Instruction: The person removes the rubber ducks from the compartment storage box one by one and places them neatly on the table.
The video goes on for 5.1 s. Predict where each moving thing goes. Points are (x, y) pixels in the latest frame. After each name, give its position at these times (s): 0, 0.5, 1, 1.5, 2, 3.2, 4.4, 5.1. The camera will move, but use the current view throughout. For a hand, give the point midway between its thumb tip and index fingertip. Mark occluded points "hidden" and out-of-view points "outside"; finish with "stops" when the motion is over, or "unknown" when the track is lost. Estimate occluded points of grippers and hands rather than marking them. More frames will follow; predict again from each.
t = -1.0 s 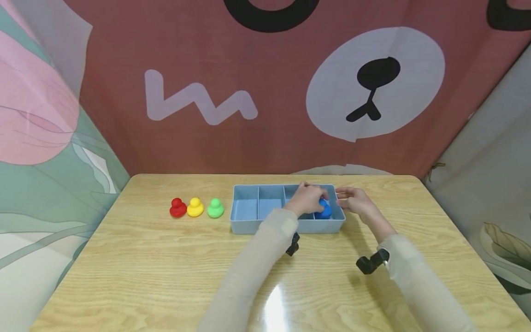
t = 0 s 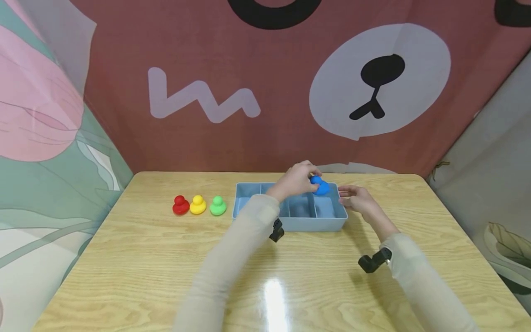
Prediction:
blue rubber duck: (321, 186) (304, 179) (283, 179) (262, 180) (238, 181) (193, 185) (163, 198) (164, 205)
left hand: (323, 181) (307, 176) (286, 176) (264, 179) (239, 179) (196, 179) (167, 193) (167, 199)

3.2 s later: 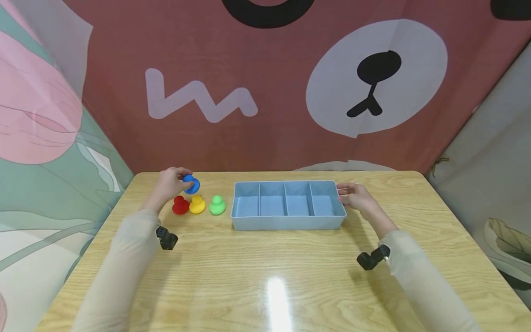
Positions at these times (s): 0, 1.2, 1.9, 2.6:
blue rubber duck: (192, 184) (163, 198) (164, 205) (164, 206)
left hand: (194, 179) (166, 193) (167, 199) (167, 200)

